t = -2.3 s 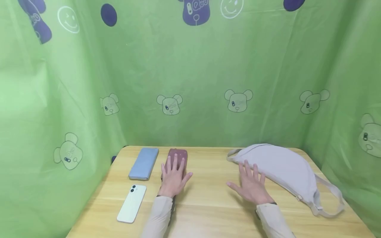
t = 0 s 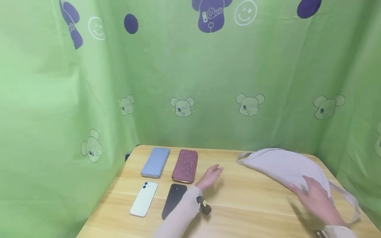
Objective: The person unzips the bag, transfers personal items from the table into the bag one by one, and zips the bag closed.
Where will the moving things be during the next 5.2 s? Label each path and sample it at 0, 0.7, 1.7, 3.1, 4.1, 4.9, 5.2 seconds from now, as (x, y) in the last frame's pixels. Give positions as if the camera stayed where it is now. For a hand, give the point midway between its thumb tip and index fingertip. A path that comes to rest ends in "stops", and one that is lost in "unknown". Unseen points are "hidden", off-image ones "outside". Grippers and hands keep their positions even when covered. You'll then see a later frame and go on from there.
pale lavender crescent bag: (289, 171) (289, 171) (289, 172) (286, 176) (279, 175) (260, 168) (252, 165)
left hand: (228, 165) (234, 160) (243, 160) (249, 162) (242, 162) (227, 155) (222, 153)
right hand: (306, 177) (324, 185) (323, 202) (331, 207) (320, 209) (303, 196) (291, 187)

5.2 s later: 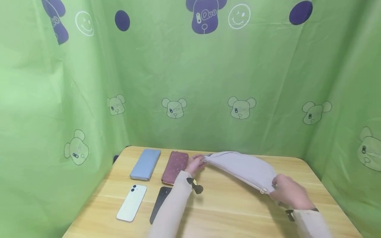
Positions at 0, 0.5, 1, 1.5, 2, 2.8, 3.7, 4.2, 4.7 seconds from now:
pale lavender crescent bag: (243, 169) (235, 167) stops
left hand: (213, 156) (206, 156) (231, 174) (249, 191) (250, 190) (252, 193) stops
right hand: (280, 191) (272, 192) (267, 188) (264, 190) (263, 193) (263, 196) stops

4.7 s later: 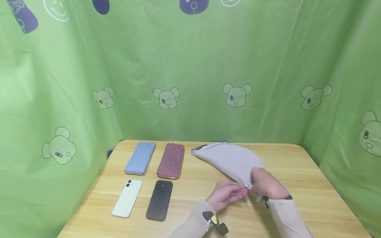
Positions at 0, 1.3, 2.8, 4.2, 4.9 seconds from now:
left hand: (252, 185) (249, 184) (245, 182) (242, 180) (241, 180)

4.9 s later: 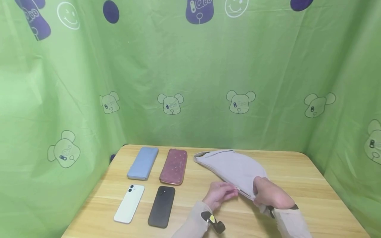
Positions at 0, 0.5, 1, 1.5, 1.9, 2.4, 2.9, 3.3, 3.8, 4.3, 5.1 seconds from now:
left hand: (244, 186) (244, 186) (244, 186) (243, 186) (242, 185) (242, 186) (241, 184) (240, 184) (238, 182) (237, 181) (234, 180)

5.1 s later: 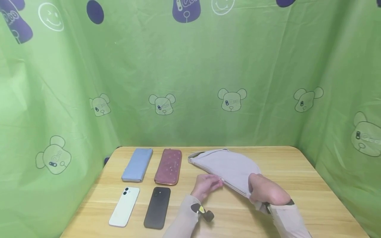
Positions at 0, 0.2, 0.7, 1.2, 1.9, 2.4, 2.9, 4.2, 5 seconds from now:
left hand: (228, 177) (227, 176) (227, 176) (227, 176) (224, 175) (223, 175) (222, 174) (216, 171) (213, 169)

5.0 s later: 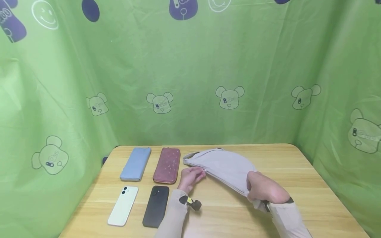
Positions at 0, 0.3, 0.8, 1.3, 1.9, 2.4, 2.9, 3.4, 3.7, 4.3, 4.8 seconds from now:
left hand: (211, 168) (212, 168) (213, 167) (213, 167) (211, 167) (210, 167) (209, 166) (206, 166) (204, 165) (201, 164) (202, 163)
right hand: (260, 192) (260, 192) (260, 192) (260, 193) (260, 193) (260, 193) (260, 193) (262, 193) (263, 193) (267, 192) (268, 193)

